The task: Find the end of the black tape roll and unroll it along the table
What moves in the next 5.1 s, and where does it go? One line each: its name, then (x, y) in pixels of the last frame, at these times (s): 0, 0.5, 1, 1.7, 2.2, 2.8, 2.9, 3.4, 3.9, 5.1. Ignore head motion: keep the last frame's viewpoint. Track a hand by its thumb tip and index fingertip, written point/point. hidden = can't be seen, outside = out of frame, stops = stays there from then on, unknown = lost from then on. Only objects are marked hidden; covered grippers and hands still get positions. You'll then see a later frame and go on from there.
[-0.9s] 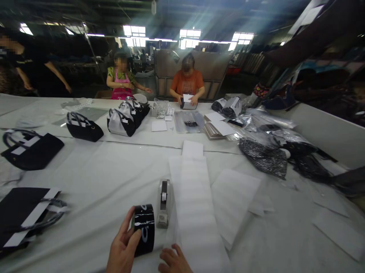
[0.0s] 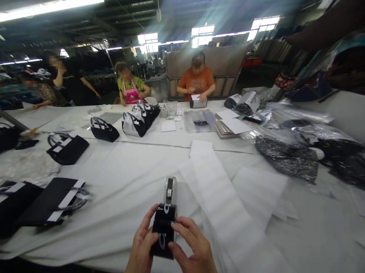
black printed tape roll: (164, 231) (172, 224) (151, 210) (155, 205) (152, 205) (151, 212) (150, 214) (148, 219) (145, 222) (150, 209)
left hand: (159, 227)/(156, 205) (169, 236)/(165, 202) (155, 218)/(152, 195) (156, 209)/(150, 193) (149, 201)/(146, 194) (149, 211)/(147, 198) (149, 212)/(149, 199) (138, 210)/(145, 201) (136, 213)/(139, 211) (143, 204)/(141, 195)
right hand: (174, 242)/(173, 225) (175, 229)/(171, 222) (158, 215)/(154, 211) (159, 222)/(157, 229) (157, 217)/(155, 208) (156, 218)/(152, 209) (156, 222)/(154, 204) (156, 214)/(159, 196) (153, 228)/(154, 202) (157, 222)/(158, 215)

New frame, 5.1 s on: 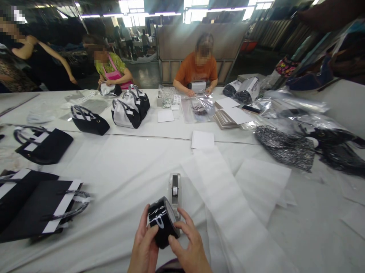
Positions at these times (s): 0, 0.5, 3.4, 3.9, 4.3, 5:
black printed tape roll: (163, 222) (164, 223) (154, 216) (157, 220) (157, 222) (159, 227)
left hand: (155, 220)/(149, 204) (158, 218)/(155, 203) (142, 215)/(146, 202) (147, 211)/(150, 200) (155, 219)/(151, 202) (162, 229)/(155, 204)
right hand: (173, 236)/(172, 228) (172, 246)/(170, 229) unknown

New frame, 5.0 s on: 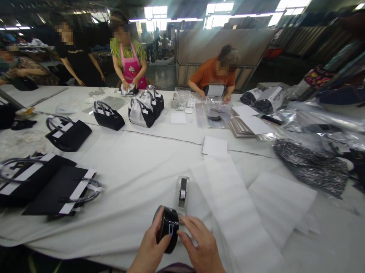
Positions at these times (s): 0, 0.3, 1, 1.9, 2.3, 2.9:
black printed tape roll: (168, 229) (169, 246) (170, 251) (173, 261) (173, 263) (173, 266)
left hand: (170, 232)/(164, 205) (176, 257)/(172, 223) unknown
right hand: (180, 232)/(178, 218) (175, 238)/(169, 239) (178, 246)/(173, 251) (180, 252)/(178, 258) (182, 246)/(182, 259) (182, 252)/(183, 264)

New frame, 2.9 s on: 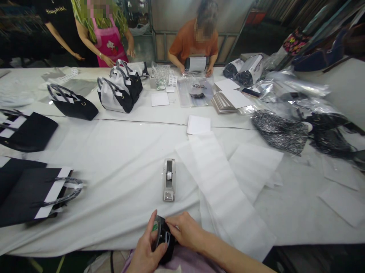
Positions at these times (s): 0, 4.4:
right hand: (170, 225)/(172, 234) (170, 232)/(171, 241)

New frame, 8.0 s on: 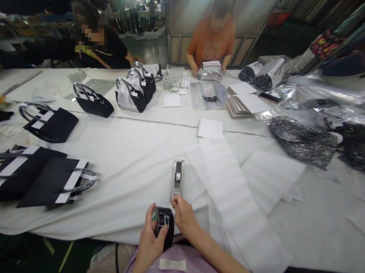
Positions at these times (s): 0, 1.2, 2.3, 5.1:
black printed tape roll: (163, 227) (168, 228) (157, 207) (148, 115)
left hand: (166, 220)/(153, 204) (168, 224)/(159, 209) (154, 213)/(151, 199) (108, 103)/(110, 105)
right hand: (175, 203)/(171, 207) (174, 203)/(172, 209) (166, 197)/(169, 200) (146, 109)/(153, 116)

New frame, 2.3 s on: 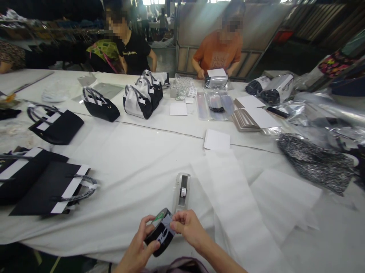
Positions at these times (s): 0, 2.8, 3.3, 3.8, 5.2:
black printed tape roll: (160, 232) (155, 125) hidden hidden (151, 122)
left hand: (157, 240)/(154, 220) (115, 109)/(116, 111) (121, 113)/(121, 115) (118, 114)/(118, 116) (129, 120)/(124, 117)
right hand: (172, 221)/(175, 224) (154, 119)/(160, 127) unknown

